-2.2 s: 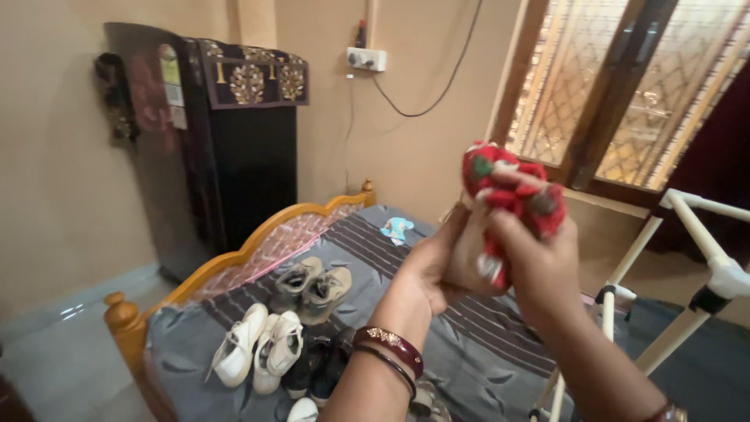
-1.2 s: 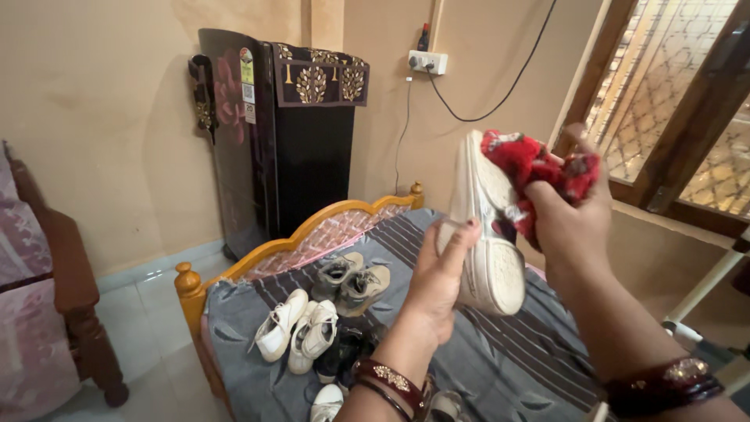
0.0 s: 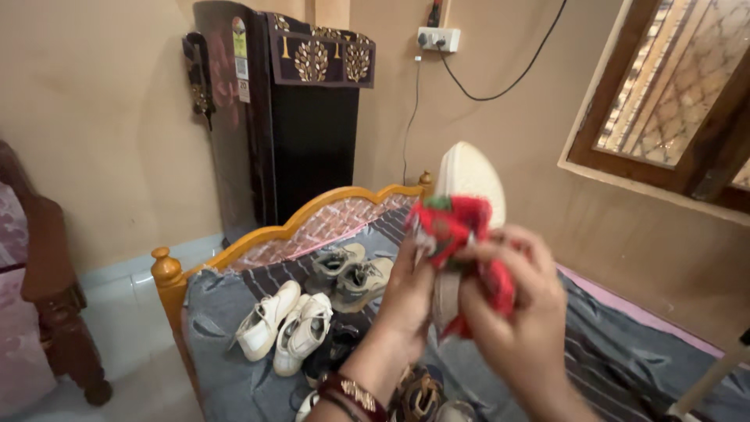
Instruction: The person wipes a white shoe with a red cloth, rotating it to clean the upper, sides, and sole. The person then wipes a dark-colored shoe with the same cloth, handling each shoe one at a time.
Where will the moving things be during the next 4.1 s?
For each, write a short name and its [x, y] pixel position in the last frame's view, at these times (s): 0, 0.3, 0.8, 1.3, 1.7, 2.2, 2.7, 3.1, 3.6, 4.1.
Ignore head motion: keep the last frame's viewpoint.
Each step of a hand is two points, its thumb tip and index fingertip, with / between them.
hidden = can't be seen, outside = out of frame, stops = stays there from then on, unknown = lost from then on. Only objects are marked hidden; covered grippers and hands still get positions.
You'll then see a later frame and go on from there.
white strap shoe: [466, 229] [467, 248] [439, 329] outside outside outside outside outside outside outside
red patterned cloth: [459, 244] [484, 229] [414, 414] outside outside outside outside outside outside outside
left hand: [438, 238]/[436, 218] [449, 257]/[440, 218] [422, 367]/[434, 333] outside/[398, 414] outside outside outside outside/[415, 401] outside outside
right hand: [476, 280]/[469, 248] [496, 262]/[495, 238] outside outside outside outside outside outside outside outside

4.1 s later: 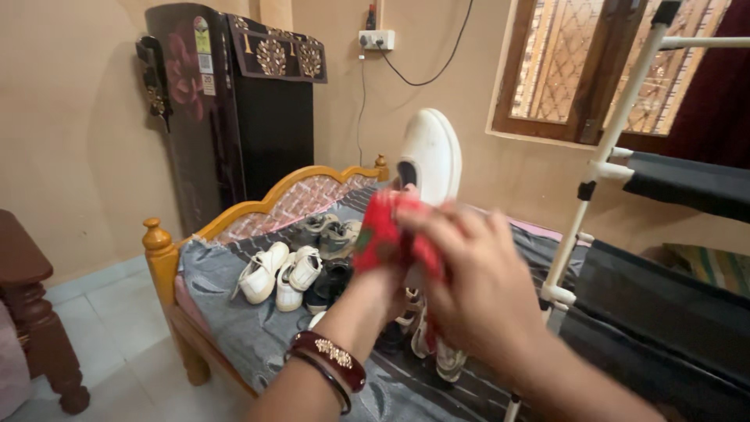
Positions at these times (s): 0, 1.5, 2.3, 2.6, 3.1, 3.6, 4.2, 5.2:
white strap shoe: [429, 188] [382, 216] [224, 302] [153, 394] outside outside outside [39, 417]
red patterned cloth: [394, 234] [374, 225] [192, 390] [50, 406] outside outside outside outside
left hand: [409, 187]/[425, 192] [365, 239]/[361, 204] [170, 349]/[202, 291] [62, 411]/[131, 335] outside/[23, 391] outside/[63, 413] outside outside/[30, 371]
right hand: [429, 241]/[417, 213] [395, 237]/[386, 208] outside/[171, 417] outside outside outside outside outside

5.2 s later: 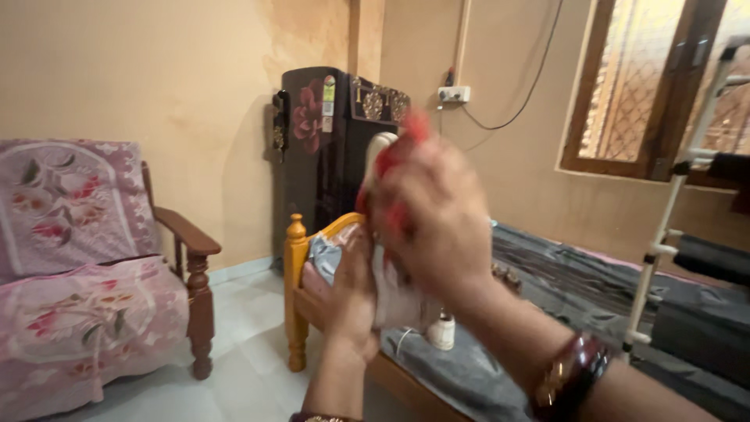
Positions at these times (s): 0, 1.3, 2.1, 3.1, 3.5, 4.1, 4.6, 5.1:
white strap shoe: [393, 240] [407, 225] [395, 260] [333, 232] [349, 227] [374, 247] [403, 249] [447, 287]
red patterned cloth: [396, 170] [448, 204] [404, 178] [348, 264] [354, 266] [426, 238] [425, 278] [442, 226]
left hand: [361, 241]/[374, 226] [370, 239]/[361, 218] [348, 241]/[372, 233] [316, 238]/[362, 223] [338, 240]/[356, 228] [343, 245]/[384, 229] [386, 241]/[420, 239] [428, 250]/[452, 238]
right hand: [384, 204]/[396, 178] [446, 150]/[426, 152] [399, 199]/[384, 162] [334, 290]/[330, 259] [366, 291]/[368, 272] [405, 245]/[427, 231] [421, 304]/[420, 270] [445, 252]/[432, 223]

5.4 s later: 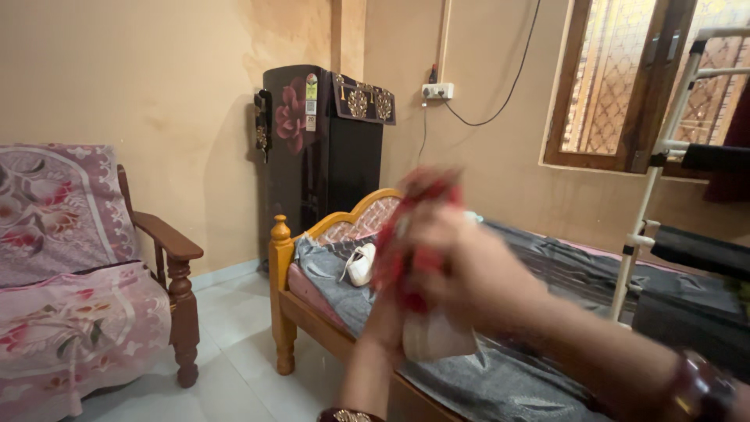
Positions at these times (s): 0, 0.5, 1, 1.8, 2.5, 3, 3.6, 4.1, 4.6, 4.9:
white strap shoe: [436, 299] [432, 289] [426, 273] [403, 260] [386, 262] [409, 236] [456, 271] [436, 267] [413, 235] [438, 261]
red patterned cloth: [416, 234] [417, 237] [440, 184] [428, 225] [392, 227] [449, 213] [482, 172] [457, 185] [414, 241] [469, 184]
left hand: [410, 247]/[437, 235] [401, 249]/[436, 243] [400, 245]/[443, 253] [371, 231]/[399, 228] [367, 233]/[395, 220] [358, 236]/[391, 217] [426, 242]/[440, 248] [404, 236]/[431, 234] [367, 224]/[422, 218] [406, 237]/[448, 243]
right hand: [433, 264]/[410, 250] [433, 253]/[407, 225] [439, 182]/[428, 177] [416, 212]/[409, 206] [392, 225]/[394, 214] [432, 209]/[426, 209] [473, 184]/[472, 170] [457, 208]/[441, 185] [421, 259]/[407, 219] [465, 176]/[480, 152]

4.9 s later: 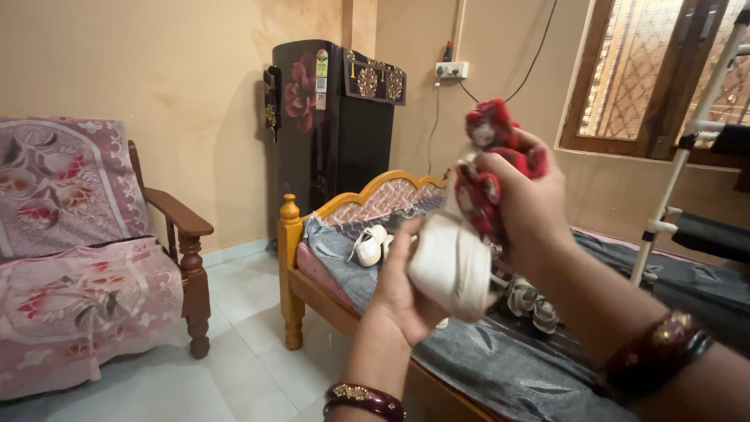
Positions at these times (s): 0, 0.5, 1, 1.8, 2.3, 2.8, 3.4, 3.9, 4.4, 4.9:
white strap shoe: [455, 246] [468, 256] [411, 203] [419, 247] [349, 210] [404, 206] [411, 244] [422, 232] [399, 205] [414, 231]
red patterned cloth: [492, 166] [480, 182] [372, 243] [429, 212] [422, 166] [465, 207] [431, 197] [415, 175] [380, 169] [402, 155]
left hand: [423, 220]/[465, 228] [436, 221]/[440, 203] [376, 208]/[411, 191] [376, 211]/[424, 203] [318, 205]/[333, 190] [380, 206]/[383, 203] [382, 228]/[423, 219] [376, 209]/[422, 200] [348, 198]/[389, 195] [365, 201]/[396, 194]
right hand: [489, 158]/[504, 133] [476, 176]/[490, 149] [406, 258]/[380, 228] [429, 209]/[433, 180] [423, 191]/[427, 154] [464, 211]/[444, 211] [419, 199]/[421, 192] [427, 187]/[437, 168] [391, 184]/[394, 167] [415, 174]/[409, 145]

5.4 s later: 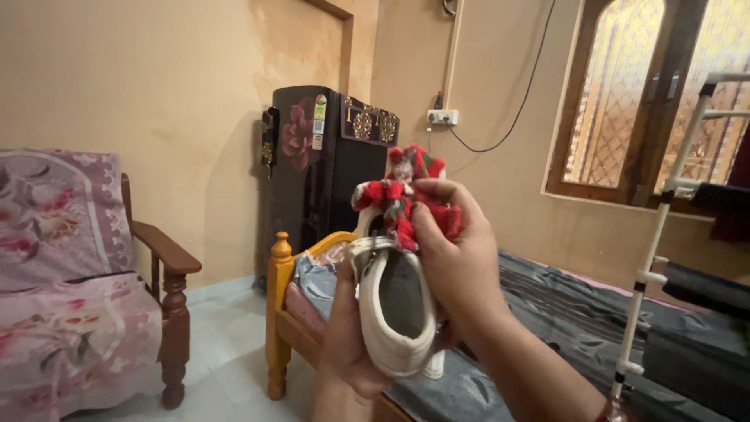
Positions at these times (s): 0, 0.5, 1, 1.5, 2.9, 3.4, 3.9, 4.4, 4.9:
white strap shoe: [396, 270] [415, 246] [377, 250] [371, 283] [407, 274] [416, 274] [419, 257] [423, 287] [429, 291]
red patterned cloth: [408, 199] [391, 274] [333, 230] [340, 208] [418, 151] [440, 180] [436, 194] [434, 212] [436, 203]
left hand: [343, 255]/[402, 248] [378, 268]/[409, 259] [362, 271]/[358, 244] [322, 264]/[333, 250] [359, 260]/[392, 250] [398, 273]/[394, 243] [444, 293]/[383, 225] [411, 284]/[412, 247] [420, 279]/[409, 251]
right hand: [420, 208]/[417, 191] [396, 313]/[390, 269] [355, 256]/[334, 225] [375, 238]/[347, 210] [407, 200]/[395, 176] [447, 193]/[436, 188] [430, 229]/[437, 192] [448, 260]/[436, 222] [445, 249]/[429, 223]

